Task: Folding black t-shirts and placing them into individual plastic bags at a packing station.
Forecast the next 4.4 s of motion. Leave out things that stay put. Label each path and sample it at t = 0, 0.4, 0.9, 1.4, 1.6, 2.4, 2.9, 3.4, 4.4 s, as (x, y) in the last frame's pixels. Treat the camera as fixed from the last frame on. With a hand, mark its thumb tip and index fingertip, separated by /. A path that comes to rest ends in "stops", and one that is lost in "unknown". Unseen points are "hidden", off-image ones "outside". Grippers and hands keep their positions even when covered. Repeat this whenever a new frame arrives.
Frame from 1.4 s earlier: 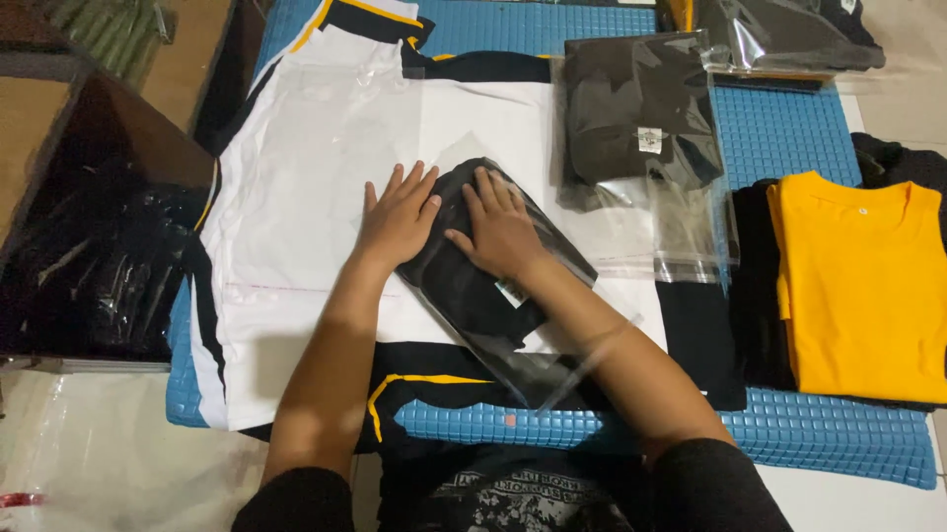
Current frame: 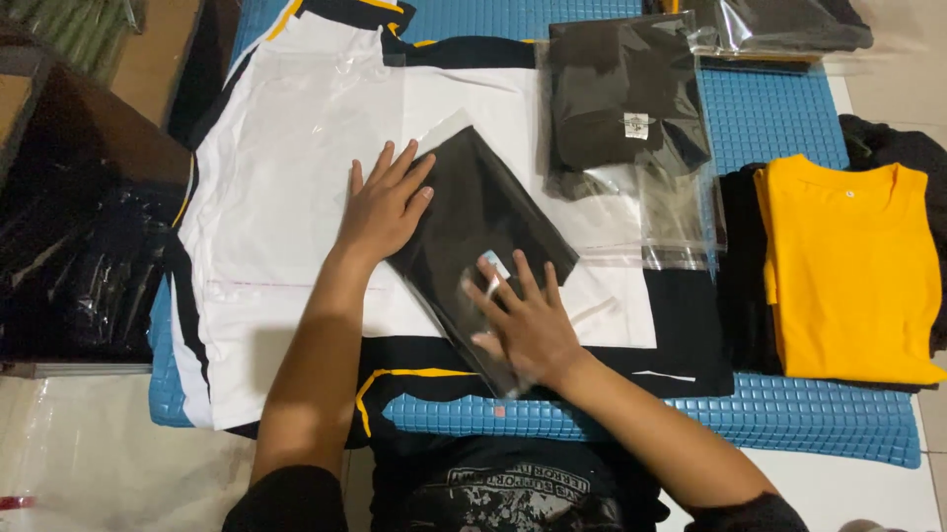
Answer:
black t-shirt in clear plastic bag: (476, 244) (458, 195) (450, 191) (445, 187) (450, 184) (447, 182) (442, 184) (450, 171) (436, 216)
left hand: (429, 187)/(433, 158) (412, 184)/(393, 159) (406, 173)/(377, 136) (403, 200)/(379, 187) (407, 182)/(393, 164) (413, 198)/(398, 161) (464, 305)/(464, 255) (473, 285)/(475, 224) (359, 338)/(359, 324)
right hand: (473, 337)/(466, 286) (431, 293)/(435, 237) (433, 361)/(440, 322) (475, 283)/(456, 265) (474, 285)/(456, 268) (475, 289)/(458, 271) (474, 273)/(468, 269) (473, 278)/(470, 275) (507, 333)/(485, 304)

